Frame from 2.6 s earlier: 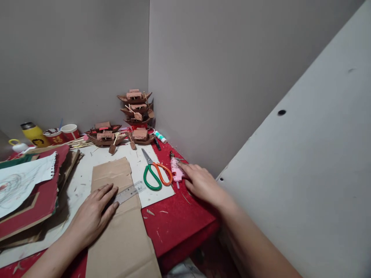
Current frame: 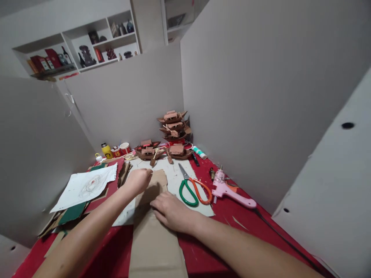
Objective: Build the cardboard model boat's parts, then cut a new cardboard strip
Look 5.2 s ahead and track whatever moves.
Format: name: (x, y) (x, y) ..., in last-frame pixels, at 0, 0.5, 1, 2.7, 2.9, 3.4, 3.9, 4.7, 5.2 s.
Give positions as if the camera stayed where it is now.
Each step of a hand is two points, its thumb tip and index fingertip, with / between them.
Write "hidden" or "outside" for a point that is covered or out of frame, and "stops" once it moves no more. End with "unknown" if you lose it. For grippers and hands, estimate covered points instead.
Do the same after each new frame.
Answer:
clear plastic ruler: (164, 204) (164, 204) (164, 204) (164, 204) (164, 204) (164, 204) (164, 204) (151, 203) (156, 206)
red pencil: hidden hidden hidden (188, 168) (187, 169) (186, 170) (180, 174) (171, 189) (182, 191)
left hand: (151, 175)/(151, 177) (168, 159)/(166, 156) (169, 162)/(169, 159) (148, 150)/(148, 150) (142, 151)/(140, 151) (139, 150)/(137, 150) unknown
right hand: (155, 212)/(154, 211) (156, 212)/(157, 207) (156, 210)/(158, 207) (184, 163)/(183, 167) (183, 164)/(181, 169) (183, 165)/(181, 170) (177, 170)/(175, 175) (165, 187)/(162, 191) (175, 188)/(170, 192)

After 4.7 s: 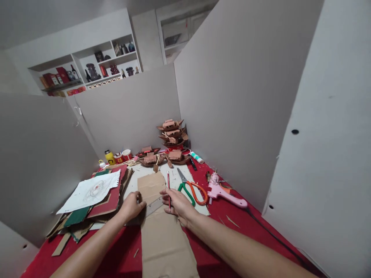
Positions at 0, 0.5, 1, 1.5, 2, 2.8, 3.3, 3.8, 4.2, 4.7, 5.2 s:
clear plastic ruler: (152, 207) (156, 210) (152, 216) (151, 215) (156, 212) (154, 217) (148, 189) (173, 177) (172, 200) (174, 202) (161, 207)
red pencil: (169, 191) (177, 192) (166, 198) (172, 180) (179, 165) (172, 173) (165, 173) (172, 162) (164, 186) (171, 178) (151, 210)
long brown cardboard sheet: (161, 225) (161, 225) (161, 225) (161, 225) (161, 225) (161, 225) (161, 225) (161, 225) (165, 227) (128, 213) (119, 217)
left hand: (144, 202)/(142, 198) (141, 214)/(143, 206) (138, 219)/(141, 212) (139, 216)/(139, 209) (145, 222)/(145, 211) (143, 226)/(143, 231) (146, 198)/(144, 202) (156, 206)/(155, 193) (148, 185)/(143, 180) (118, 177)/(118, 175) (115, 181)/(115, 174)
right hand: (164, 189)/(162, 192) (172, 189)/(169, 194) (165, 197)/(163, 203) (174, 177)/(172, 182) (180, 170)/(185, 180) (174, 178)/(182, 187) (167, 180)/(167, 186) (174, 169)/(179, 176) (166, 192)/(165, 196) (170, 183)/(169, 188) (179, 190)/(179, 186)

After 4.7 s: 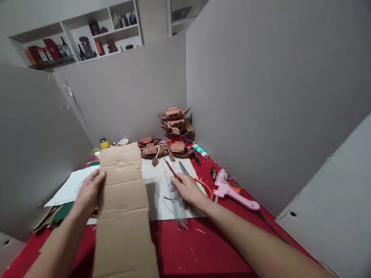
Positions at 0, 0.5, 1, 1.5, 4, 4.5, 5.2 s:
clear plastic ruler: (176, 201) (158, 205) stops
red pencil: (174, 174) (150, 210) stops
long brown cardboard sheet: (123, 208) (112, 215) (105, 221) (110, 222) hidden (71, 198) (77, 199)
green and orange scissors: (191, 178) (187, 181) (188, 181) (204, 186) (161, 200) (162, 199) (164, 197)
left hand: (112, 172)/(112, 168) (107, 177)/(109, 167) (101, 179)/(108, 169) (108, 186)/(115, 176) unknown
right hand: (171, 178)/(170, 184) (181, 186)/(181, 182) (187, 190)/(189, 183) (207, 207)/(198, 193) (157, 220)/(154, 209) (155, 212)/(159, 214) (156, 206)/(157, 213)

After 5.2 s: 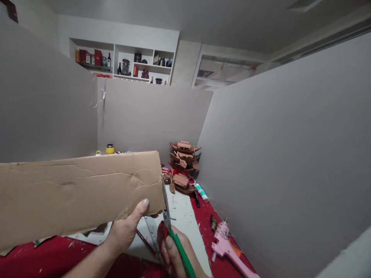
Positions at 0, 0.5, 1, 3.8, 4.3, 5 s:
long brown cardboard sheet: (80, 196) (83, 198) (90, 193) (107, 190) (107, 188) (120, 165)
green and orange scissors: (170, 230) (170, 231) (171, 225) (189, 217) (190, 217) (180, 224)
left hand: (146, 199)/(149, 200) (146, 201)/(147, 203) (147, 204)/(151, 210) (146, 212)/(142, 209) (144, 221)/(141, 208) (123, 177)/(124, 173)
right hand: (165, 238)/(156, 246) (166, 234)/(158, 248) (168, 234)/(156, 233) (186, 210)/(171, 229) (187, 211)/(178, 233) (178, 229)/(175, 241)

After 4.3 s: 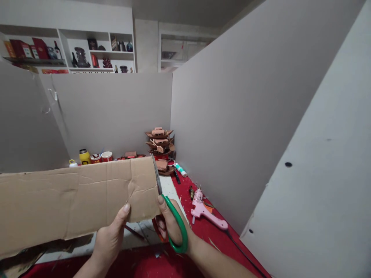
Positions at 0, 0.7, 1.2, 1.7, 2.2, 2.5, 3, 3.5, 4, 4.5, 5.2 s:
long brown cardboard sheet: (78, 202) (86, 175) (64, 167) (69, 170) (77, 172) (83, 168) (116, 175) (153, 150) (146, 162) (146, 162) (131, 170)
green and orange scissors: (163, 201) (153, 211) (147, 212) (147, 216) (158, 202) (158, 200) (166, 195) (197, 182) (190, 185) (189, 187) (180, 197)
left hand: (125, 219)/(121, 208) (92, 187)/(93, 181) (76, 186)/(81, 182) (74, 185)/(79, 183) (82, 190)/(87, 188) (87, 191)/(91, 187) (110, 193)/(115, 188) (140, 214)/(135, 221) (133, 207)/(131, 210) (130, 225)/(126, 227) outside
right hand: (158, 197)/(156, 219) (149, 217)/(152, 227) (147, 222)/(144, 228) (141, 223)/(149, 234) (149, 208)/(152, 218) (153, 206)/(151, 212) (150, 209)/(150, 206) (177, 186)/(179, 189) (171, 190)/(171, 189) (170, 192)/(172, 185) (159, 203)/(162, 201)

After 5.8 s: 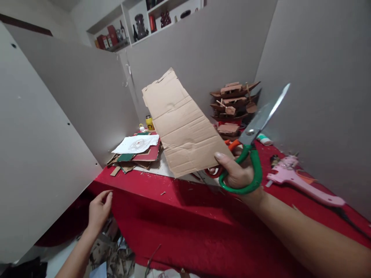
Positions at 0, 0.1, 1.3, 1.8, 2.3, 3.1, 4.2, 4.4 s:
long brown cardboard sheet: (181, 125) (175, 131) hidden hidden (148, 175) (145, 168) (154, 175) (157, 176)
green and orange scissors: (245, 144) (238, 150) (237, 258) (234, 276) (227, 267) (212, 242) (217, 242) (225, 232)
left hand: (116, 195)/(115, 193) (127, 195)/(128, 192) unknown
right hand: (213, 152)/(218, 150) (208, 158)/(211, 157) (222, 259)/(221, 257) outside/(225, 272) outside/(224, 277) (217, 258)/(206, 256) (210, 249)/(216, 261) (218, 235)/(215, 243)

